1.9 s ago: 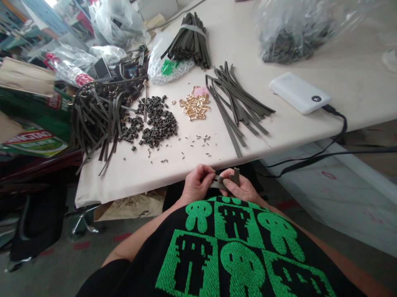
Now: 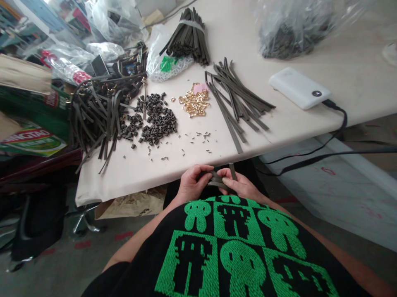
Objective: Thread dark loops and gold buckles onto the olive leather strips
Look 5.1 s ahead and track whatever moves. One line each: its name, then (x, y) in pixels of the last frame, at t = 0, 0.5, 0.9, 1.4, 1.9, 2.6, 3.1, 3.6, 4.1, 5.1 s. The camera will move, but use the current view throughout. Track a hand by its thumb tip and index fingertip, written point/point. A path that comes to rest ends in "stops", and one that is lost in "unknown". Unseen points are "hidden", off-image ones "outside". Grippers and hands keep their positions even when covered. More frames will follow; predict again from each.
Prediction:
bunch of olive leather strips: (222, 179) (221, 178) (220, 178) (221, 180) (216, 181) (215, 184) (213, 179) (216, 175) (218, 174) (221, 174)
left hand: (209, 174)/(211, 170) (212, 173)/(212, 171) (212, 171)/(214, 172) (215, 169)/(212, 177) (222, 177)/(221, 176) (214, 170)/(209, 173) (200, 166)/(205, 166) (213, 180)/(211, 175) (220, 182)/(216, 179) (221, 184)/(219, 167)
right hand: (221, 178)/(217, 179) (220, 176)/(217, 176) (218, 177)/(216, 178) (221, 180)/(217, 178) (213, 186)/(205, 184) (220, 183)/(216, 181) (219, 180)/(217, 178) (218, 179)/(217, 180) (219, 178)/(218, 178) (223, 172)/(220, 171)

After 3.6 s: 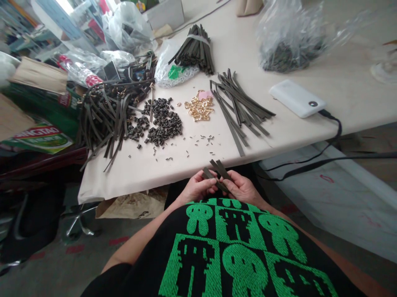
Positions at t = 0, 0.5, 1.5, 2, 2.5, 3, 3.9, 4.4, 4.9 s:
bunch of olive leather strips: (220, 177) (221, 176) (224, 176) (225, 173) (228, 174) (297, 133) (216, 155) (238, 158) (240, 167)
left hand: (217, 181)/(214, 176) (224, 183)/(219, 180) (224, 185)/(222, 169) (228, 183)/(225, 169) (214, 168)/(220, 168) (228, 173)/(240, 182) (218, 144)/(222, 148) (229, 160)/(237, 166) (228, 164)/(228, 168)
right hand: (222, 180)/(220, 182) (222, 179)/(221, 180) (226, 173)/(223, 173) (220, 177)/(219, 170) (227, 171)/(228, 178) (313, 112)/(292, 125) (209, 192)/(211, 195) (249, 165)/(238, 162) (239, 179)/(236, 187)

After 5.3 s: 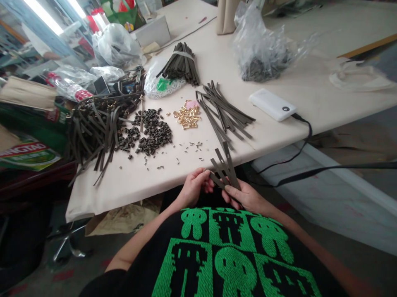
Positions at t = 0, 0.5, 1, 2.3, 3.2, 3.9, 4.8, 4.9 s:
bunch of olive leather strips: (227, 176) (227, 173) (228, 174) (227, 177) (229, 178) (230, 171) (220, 180) (225, 177)
left hand: (212, 171)/(210, 178) (213, 170)/(208, 176) (216, 174)/(212, 172) (220, 185)/(222, 188) (215, 177)/(212, 178) (213, 180)/(218, 182) (215, 184)/(218, 189) (213, 180)/(216, 186)

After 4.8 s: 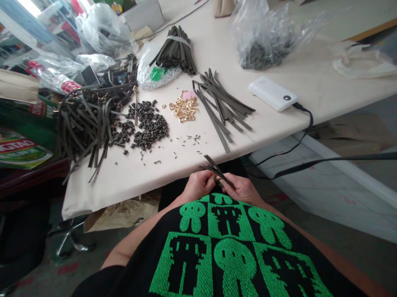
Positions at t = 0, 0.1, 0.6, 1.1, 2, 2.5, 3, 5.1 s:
bunch of olive leather strips: (219, 173) (223, 170) (225, 170) (224, 171) (227, 173) (226, 172) (223, 175) (226, 161)
left hand: (214, 177)/(217, 182) (212, 174)/(215, 179) (217, 174)/(214, 168) (212, 167)/(211, 171) (213, 175)/(212, 172) (212, 177)/(213, 181) (202, 169)/(203, 168) (187, 215)/(182, 213)
right hand: (221, 183)/(215, 182) (221, 181)/(216, 181) (220, 181)/(216, 184) (220, 180)/(215, 179) (221, 179)/(215, 176) (220, 180)/(213, 177) (216, 182)/(210, 180) (220, 173)/(218, 176)

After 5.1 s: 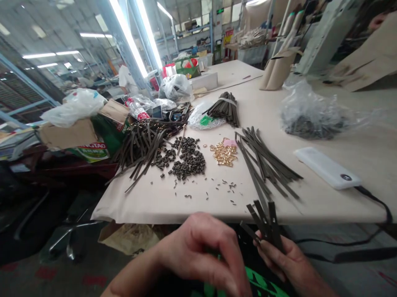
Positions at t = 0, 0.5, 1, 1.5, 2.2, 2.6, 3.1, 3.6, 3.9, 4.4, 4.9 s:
bunch of olive leather strips: (268, 229) (258, 220) (253, 221) (256, 225) (260, 221) (260, 222) (255, 223) (255, 223) (261, 222) (261, 222) (271, 219)
small dark loop: hidden hidden hidden (215, 161) (232, 214) (237, 218) (244, 226) (244, 225) hidden hidden hidden
left hand: (249, 292)/(227, 282) (198, 163)/(198, 162) (205, 161)/(207, 159) (214, 159)/(217, 158) (231, 210)/(229, 211) (236, 217)/(232, 215) (244, 225)/(242, 223) (244, 220)/(238, 221) (223, 173)/(224, 171) (222, 159)/(222, 161) (236, 185)/(230, 179)
right hand: (261, 242)/(253, 241) (251, 225)/(246, 230) (247, 227)/(240, 232) (251, 230)/(244, 236) (250, 226)/(251, 236) (252, 226)/(253, 239) (248, 227)/(245, 236) (247, 226)/(245, 236) (254, 224)/(251, 239) (256, 225)/(250, 238) (263, 223)/(256, 234)

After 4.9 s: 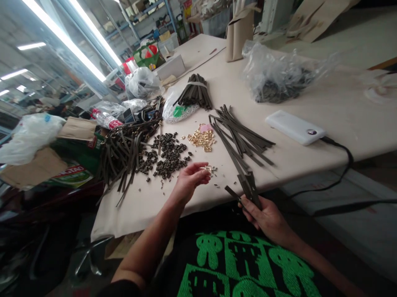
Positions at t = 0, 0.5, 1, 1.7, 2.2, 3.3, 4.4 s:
bunch of olive leather strips: (249, 191) (250, 194) (245, 196) (232, 207) (239, 201) (241, 205) (236, 202)
gold buckle: (210, 170) (212, 193) (207, 198) (210, 199) hidden hidden (230, 206)
left hand: (209, 171)/(207, 165) (215, 200)/(212, 187) (210, 203)/(209, 198) (209, 201)/(212, 199) (229, 210)/(232, 201) (226, 205)/(222, 205) (229, 206)/(226, 203)
right hand: (241, 198)/(240, 208) (238, 202)/(240, 209) (233, 204)/(237, 211) (233, 213)/(238, 223) (231, 206)/(234, 218) (236, 212)/(239, 224) (231, 208)/(231, 214)

